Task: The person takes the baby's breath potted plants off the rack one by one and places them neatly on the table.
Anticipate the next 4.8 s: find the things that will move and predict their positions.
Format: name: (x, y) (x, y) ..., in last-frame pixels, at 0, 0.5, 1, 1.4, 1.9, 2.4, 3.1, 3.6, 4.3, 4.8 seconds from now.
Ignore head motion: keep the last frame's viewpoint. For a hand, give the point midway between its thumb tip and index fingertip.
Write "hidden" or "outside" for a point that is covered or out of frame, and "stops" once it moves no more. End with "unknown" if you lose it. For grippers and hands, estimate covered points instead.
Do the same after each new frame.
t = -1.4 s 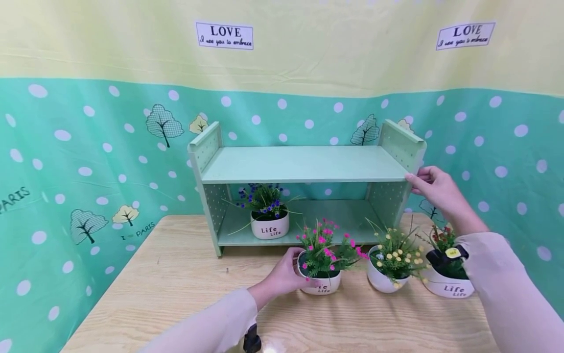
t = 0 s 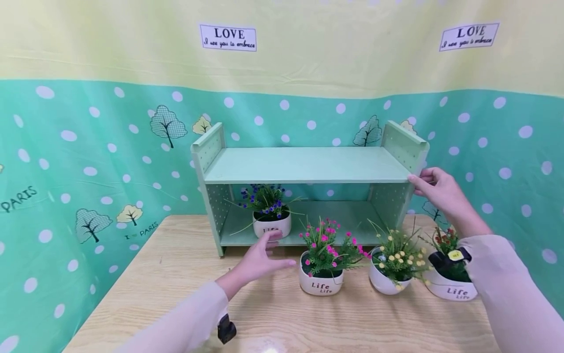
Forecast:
white pot with blue flowers: (271, 217) (271, 217) (271, 217) (270, 217) (270, 216) (270, 216) (267, 219) (263, 227) (255, 241) (255, 253)
left hand: (284, 247) (259, 235) (251, 222) (256, 218) (259, 216) (259, 217) (255, 220) (251, 228) (246, 243) (243, 254)

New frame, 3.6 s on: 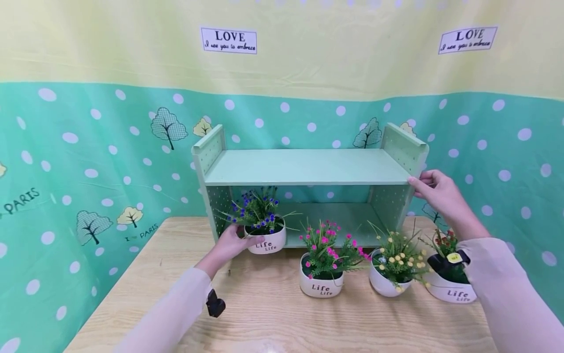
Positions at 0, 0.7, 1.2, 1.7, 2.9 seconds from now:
white pot with blue flowers: (264, 228) (256, 243) (256, 255) (255, 269) (256, 273)
left hand: (251, 230) (246, 244) (243, 255) (244, 268) (246, 273)

